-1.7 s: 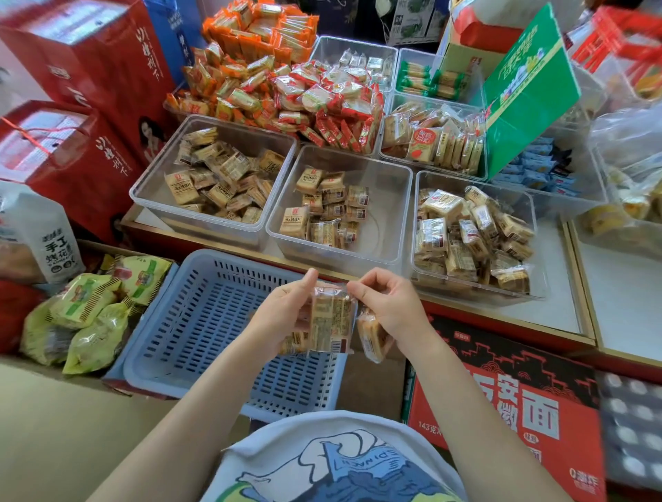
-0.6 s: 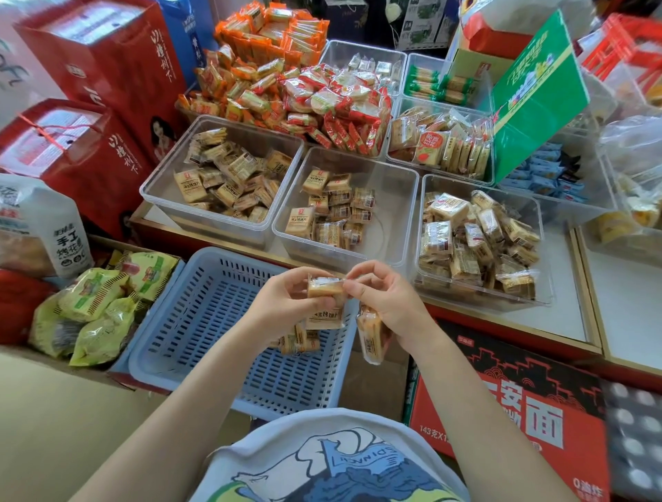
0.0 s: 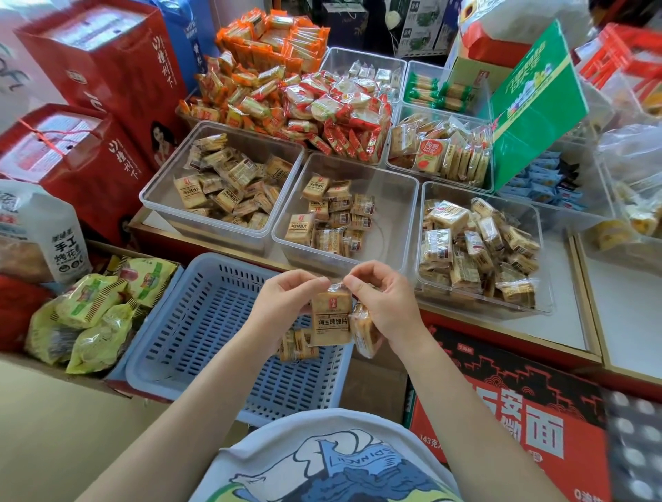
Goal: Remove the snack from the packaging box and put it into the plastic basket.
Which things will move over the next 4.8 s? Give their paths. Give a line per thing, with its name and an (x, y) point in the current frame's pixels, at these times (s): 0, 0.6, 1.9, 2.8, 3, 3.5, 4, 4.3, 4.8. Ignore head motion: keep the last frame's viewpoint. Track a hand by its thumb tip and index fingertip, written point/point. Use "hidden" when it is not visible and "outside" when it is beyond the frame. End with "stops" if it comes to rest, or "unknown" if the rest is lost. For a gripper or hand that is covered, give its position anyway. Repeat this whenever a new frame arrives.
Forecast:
tan wrapped cracker packet: (331, 316) (327, 305) (294, 281) (264, 278) (260, 280) (278, 262) (310, 235) (350, 216) (355, 239)
tan wrapped cracker packet: (363, 331) (359, 324) (315, 282) (262, 234) (260, 238) (303, 231) (310, 215) (366, 212) (361, 232)
left hand: (328, 281)/(328, 290) (340, 296)/(336, 283) (328, 303)/(315, 270) (270, 244)/(283, 246) (268, 247)/(282, 252) (283, 251)/(285, 245) (311, 218)/(309, 215) (339, 208)/(321, 197) (328, 227)/(322, 212)
right hand: (346, 278)/(345, 282) (348, 269)/(345, 275) (327, 256)/(325, 259) (283, 243)/(285, 259) (280, 251)/(281, 254) (308, 247)/(305, 249) (328, 224)/(327, 225) (355, 208)/(360, 207) (350, 219)/(371, 236)

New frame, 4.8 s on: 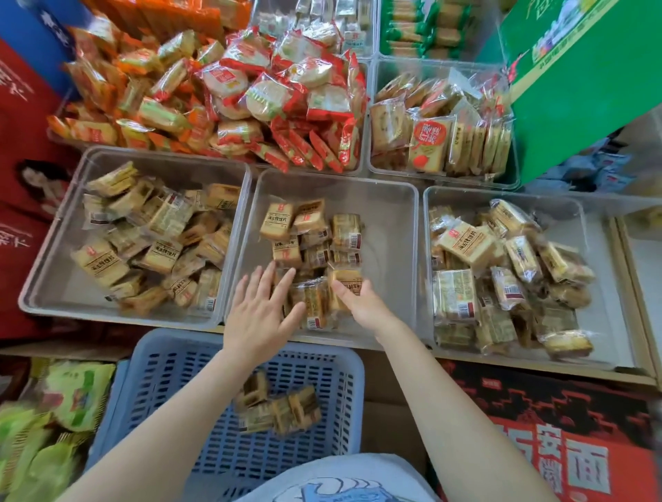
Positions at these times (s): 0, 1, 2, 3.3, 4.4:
tan wrapped cracker packet: (349, 282) hidden hidden (369, 298) (369, 298)
tan wrapped cracker packet: (101, 261) (101, 261) (96, 265) (138, 348) outside
tan wrapped cracker packet: (171, 214) hidden (118, 253) (182, 332) outside
left hand: (302, 299)/(291, 264) (98, 289)/(45, 273) (97, 308)/(33, 274) (139, 347)/(142, 326) (253, 495)/outside
right hand: (332, 274)/(363, 274) (120, 224)/(152, 201) (90, 273)/(99, 222) (131, 323)/(145, 324) outside

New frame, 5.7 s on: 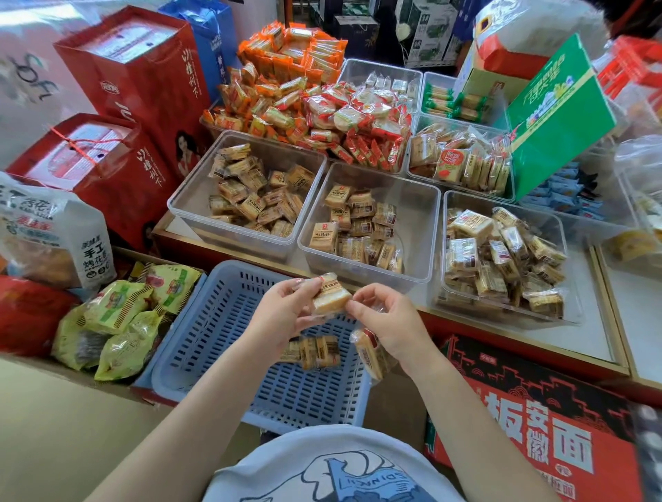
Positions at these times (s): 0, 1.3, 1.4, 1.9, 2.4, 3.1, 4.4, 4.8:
tan wrapped cracker packet: (330, 295) (339, 303) (338, 298) (320, 289) (322, 279) (310, 268) (308, 279) (311, 284)
tan wrapped cracker packet: (369, 354) (373, 325) (371, 319) (347, 300) (345, 302) (325, 257) (324, 294) (324, 276)
left hand: (321, 282)/(316, 284) (351, 295)/(351, 281) (354, 309)/(347, 282) (353, 298)/(331, 276) (353, 305)/(338, 276) (327, 244)/(300, 252) (332, 283)/(307, 250) (325, 296)/(312, 254)
right hand: (346, 302)/(350, 306) (363, 269)/(362, 276) (368, 259)/(367, 271) (357, 262)/(351, 275) (342, 264)/(340, 269) (327, 279)/(342, 271) (326, 263)/(330, 254) (334, 266)/(336, 269)

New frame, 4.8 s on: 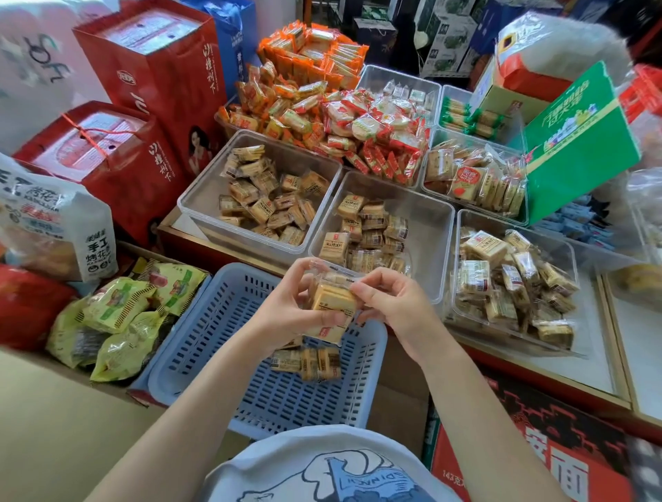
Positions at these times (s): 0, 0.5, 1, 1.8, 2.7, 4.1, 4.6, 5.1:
tan wrapped cracker packet: (333, 308) (327, 312) (338, 272) (391, 251) (398, 253) stops
tan wrapped cracker packet: (341, 295) (341, 273) (341, 253) (392, 254) hidden hidden hidden hidden
tan wrapped cracker packet: (248, 153) (248, 153) (248, 153) (248, 153) (248, 153) (263, 182) (274, 247) (281, 280)
tan wrapped cracker packet: hidden (254, 168) (254, 168) (254, 168) (254, 168) (264, 193) (302, 269) (324, 313)
left hand: (343, 319)/(330, 272) (326, 272)/(327, 265) (337, 252)/(329, 251) (363, 252)/(330, 220) (253, 190)/(227, 178) (244, 176)/(248, 177) (266, 223)/(284, 236) (281, 302)/(286, 281)
right hand: (353, 287)/(355, 291) (349, 276)/(347, 284) (344, 251)/(343, 257) (382, 240)/(405, 240) (292, 176)/(292, 184) (249, 191)/(259, 174) (285, 248)/(294, 240) (293, 278)/(312, 279)

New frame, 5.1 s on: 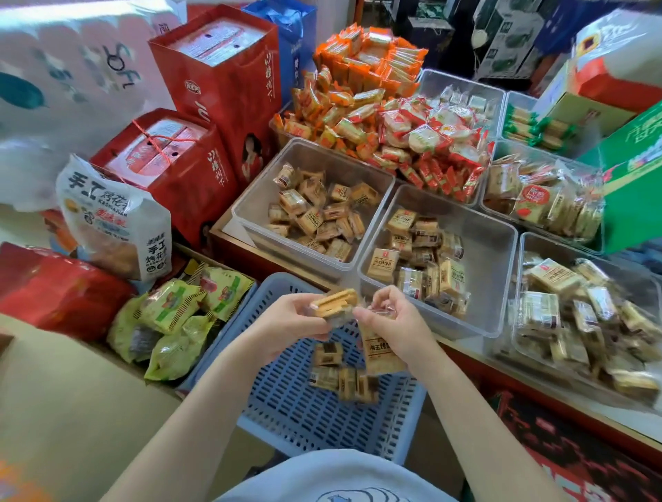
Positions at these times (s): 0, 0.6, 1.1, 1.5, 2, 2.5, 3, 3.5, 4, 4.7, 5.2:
tan wrapped cracker packet: (334, 304) (306, 346) (304, 352) (305, 349) (299, 351) stops
tan wrapped cracker packet: (380, 346) (357, 384) (346, 385) (366, 394) (373, 400) (449, 431) (470, 414) (519, 436) (530, 443) (461, 325) (438, 286)
left hand: (335, 330)/(340, 307) (308, 352)/(299, 344) (318, 375)/(305, 355) (328, 383)/(314, 356) (375, 386)/(375, 380) (482, 430)/(463, 401) (453, 395)/(458, 407) (566, 474)/(554, 427) (577, 459)/(559, 425) (453, 299)/(456, 307) (389, 266)/(370, 235)
right hand: (350, 307)/(369, 309) (347, 360)/(362, 350) (343, 380)/(349, 372) (366, 395)/(368, 387) (387, 384)/(380, 390) (479, 398)/(480, 411) (518, 450)/(508, 424) (554, 429)/(543, 442) (569, 421)/(570, 430) (473, 340)/(473, 334) (432, 269)/(439, 269)

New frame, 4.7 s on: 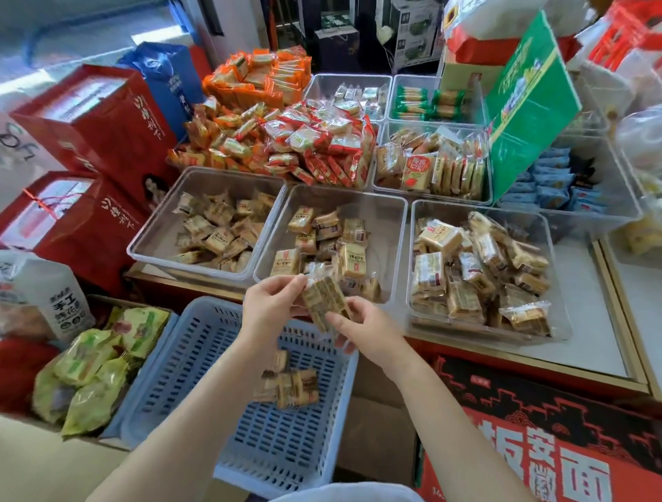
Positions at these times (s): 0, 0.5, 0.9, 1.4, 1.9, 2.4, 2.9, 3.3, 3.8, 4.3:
tan wrapped cracker packet: (326, 300) (333, 268) hidden hidden hidden hidden hidden hidden hidden hidden
tan wrapped cracker packet: (199, 227) (199, 227) (199, 227) (194, 225) (206, 196) (219, 202) (203, 209) (190, 240) (197, 295) (194, 333)
tan wrapped cracker packet: hidden hidden (226, 213) (226, 213) (227, 216) (227, 220) (218, 226) (211, 256) (244, 319) (239, 349)
left hand: (302, 278)/(310, 284) (273, 263)/(261, 239) (174, 232)/(155, 223) (170, 232)/(152, 228) (171, 217)/(150, 215) (180, 217)/(155, 212) (175, 214)/(160, 209) (178, 235)/(186, 235) (191, 285)/(192, 274) (195, 323)/(192, 307)
right hand: (325, 311)/(330, 306) (323, 256)/(331, 253) (208, 219)/(215, 222) (189, 229)/(207, 226) (209, 204)/(207, 209) (215, 187)/(227, 203) (191, 206)/(215, 204) (199, 224)/(190, 231) (229, 284)/(220, 294) (214, 308)/(212, 308)

